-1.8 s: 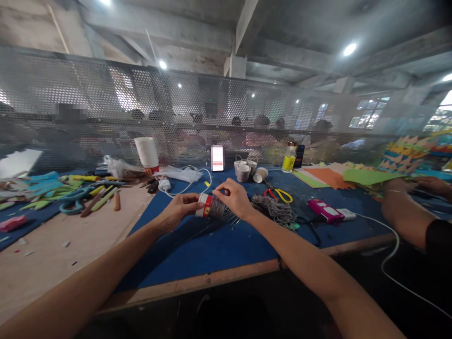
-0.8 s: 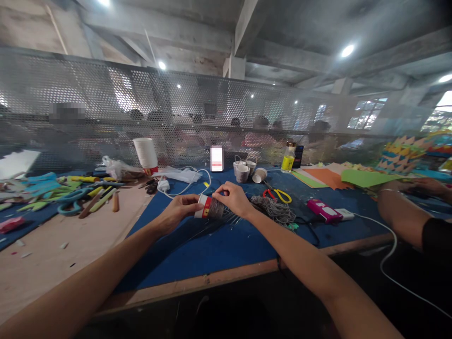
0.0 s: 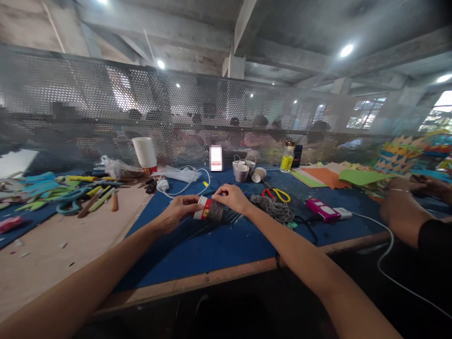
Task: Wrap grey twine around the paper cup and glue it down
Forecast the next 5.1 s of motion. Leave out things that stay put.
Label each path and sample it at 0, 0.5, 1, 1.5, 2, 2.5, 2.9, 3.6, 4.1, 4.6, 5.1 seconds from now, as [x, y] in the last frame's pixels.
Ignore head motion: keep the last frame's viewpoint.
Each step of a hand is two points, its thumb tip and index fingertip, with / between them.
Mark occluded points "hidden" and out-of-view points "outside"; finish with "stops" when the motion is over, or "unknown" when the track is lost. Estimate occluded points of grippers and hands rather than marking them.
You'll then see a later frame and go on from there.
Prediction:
red and white paper cup wrapped in twine: [208, 210] [209, 209] [206, 197] [203, 195] [206, 194] [208, 204] [209, 206] [203, 200] [201, 189] stops
blue hot glue gun: hidden hidden [226, 193] [226, 193] [226, 193] [226, 193] [226, 193] [226, 193] [229, 189] [237, 171] [232, 175]
grey twine strand: [213, 199] [213, 198] [219, 189] [213, 210] [214, 211] [216, 193] [215, 195] [220, 195] [215, 197] stops
left hand: [205, 207]/[206, 205] [205, 206]/[205, 205] [199, 197]/[199, 195] [198, 195]/[197, 195] [197, 195]/[195, 196] [202, 204]/[198, 205] [201, 205]/[198, 205] [197, 199]/[193, 199] [196, 189]/[192, 189] stops
right hand: [212, 197]/[215, 199] [212, 197]/[214, 199] [220, 181]/[218, 186] [210, 195]/[214, 189] [213, 201]/[213, 185] [216, 185]/[212, 195] [212, 196]/[213, 196] [224, 184]/[223, 185] [234, 194]/[235, 188] [229, 177]/[236, 178] [222, 181]/[228, 180]

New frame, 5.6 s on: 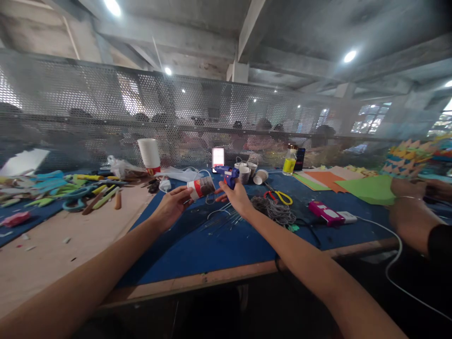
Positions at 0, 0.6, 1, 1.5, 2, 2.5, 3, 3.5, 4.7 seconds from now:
red and white paper cup wrapped in twine: [201, 188] [195, 185] [199, 186] [199, 187] [193, 184] [190, 185] stops
blue hot glue gun: [230, 176] [225, 178] [223, 176] [219, 179] [218, 180] [214, 190] stops
grey twine strand: [210, 199] [205, 196] [208, 197] [207, 201] [201, 202] stops
left hand: [194, 189]/[191, 189] [189, 188]/[185, 187] [193, 189]/[189, 188] [193, 189]/[190, 188] [188, 187]/[182, 186] stops
right hand: [218, 182]/[223, 180] [216, 185]/[220, 181] [216, 182]/[215, 195] [213, 184]/[211, 193] [211, 189]/[213, 187] [207, 197]/[209, 195] [206, 198]/[211, 195] [206, 198]/[211, 196] [207, 199]/[212, 199]

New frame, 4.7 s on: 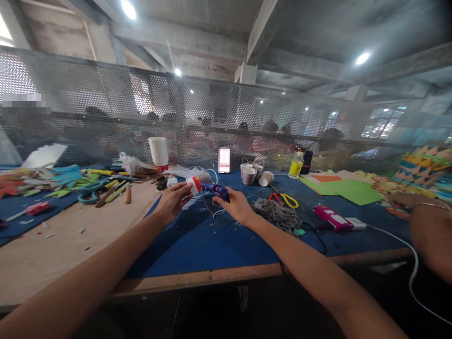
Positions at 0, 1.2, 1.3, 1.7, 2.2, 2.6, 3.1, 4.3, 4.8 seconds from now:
blue hot glue gun: [219, 191] [218, 192] [218, 192] [218, 192] [218, 192] [219, 192] [222, 188] [234, 191] [243, 194]
right hand: [213, 198]/[218, 198] [214, 199]/[221, 199] [213, 199]/[221, 200] [214, 200]/[221, 200] [214, 200]/[221, 200] [214, 199]/[222, 200] [215, 195]/[220, 192] [234, 193]/[234, 187] [207, 205]/[206, 201]

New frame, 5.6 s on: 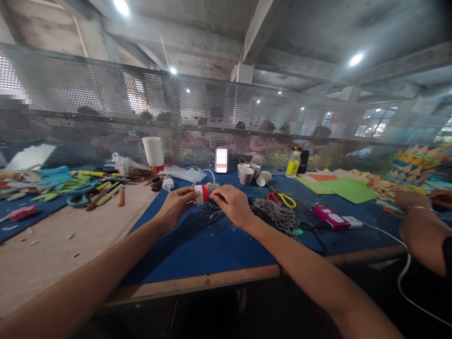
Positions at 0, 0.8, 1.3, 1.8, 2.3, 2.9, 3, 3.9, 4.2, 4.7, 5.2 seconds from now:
red and white paper cup wrapped in twine: [205, 193] [208, 200] [209, 201] [209, 202] [209, 201] [211, 203] stops
left hand: [202, 193]/[200, 193] [208, 199]/[207, 199] [208, 200]/[207, 200] [208, 200]/[207, 200] stops

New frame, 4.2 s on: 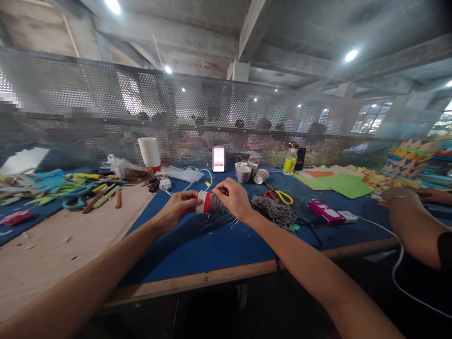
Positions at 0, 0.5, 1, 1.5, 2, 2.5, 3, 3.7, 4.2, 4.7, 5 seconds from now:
red and white paper cup wrapped in twine: [208, 202] [208, 204] [209, 205] [208, 205] [209, 204] [205, 195] [202, 195] [195, 190] stops
blue hot glue gun: hidden hidden hidden hidden hidden hidden hidden hidden [231, 192] [234, 179] [231, 174]
grey twine strand: [213, 192] [213, 193] [213, 194] [213, 195] [214, 194] [214, 188] [210, 199] [211, 193] [204, 204] stops
left hand: [205, 201]/[204, 201] [205, 202]/[203, 201] [205, 202]/[203, 203] [205, 202]/[203, 203] [204, 202]/[204, 202] [200, 196]/[198, 195] [197, 194]/[195, 195] [191, 190]/[190, 190] stops
right hand: [214, 190]/[216, 192] [213, 191]/[216, 194] [213, 192]/[215, 195] [213, 192]/[215, 196] [213, 191]/[215, 194] [214, 187]/[215, 185] [209, 196]/[211, 186] [213, 192]/[217, 197] [235, 197]/[239, 192] [230, 183]/[236, 176] [223, 180]/[223, 180]

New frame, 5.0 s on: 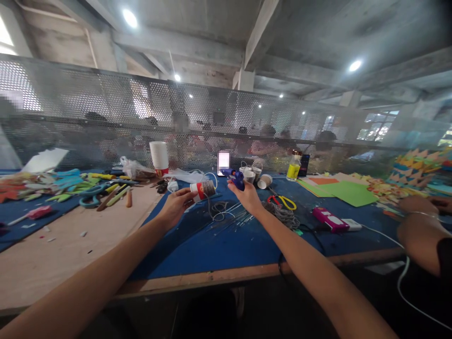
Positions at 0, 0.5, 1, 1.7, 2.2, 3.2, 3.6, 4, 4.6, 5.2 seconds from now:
blue hot glue gun: [236, 178] [224, 189] [221, 192] stops
right hand: [229, 184]/[228, 184] [218, 197]/[218, 196] [215, 200]/[216, 197] [215, 201]/[219, 200] stops

